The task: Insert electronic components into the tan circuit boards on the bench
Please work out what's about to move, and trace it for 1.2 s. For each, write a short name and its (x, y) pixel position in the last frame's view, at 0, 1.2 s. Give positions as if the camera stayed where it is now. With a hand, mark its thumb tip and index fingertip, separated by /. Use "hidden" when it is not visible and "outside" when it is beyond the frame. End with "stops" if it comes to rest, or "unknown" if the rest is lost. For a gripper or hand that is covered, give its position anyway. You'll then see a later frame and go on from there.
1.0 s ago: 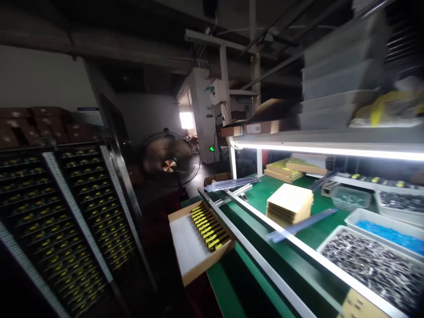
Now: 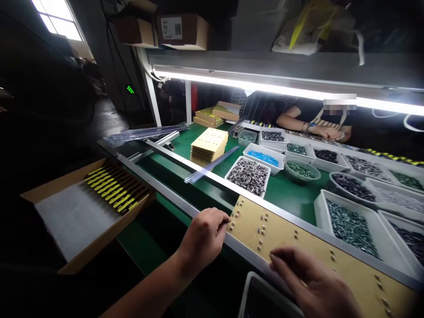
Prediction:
right hand: (272, 260)/(271, 261) (258, 242)/(260, 253)

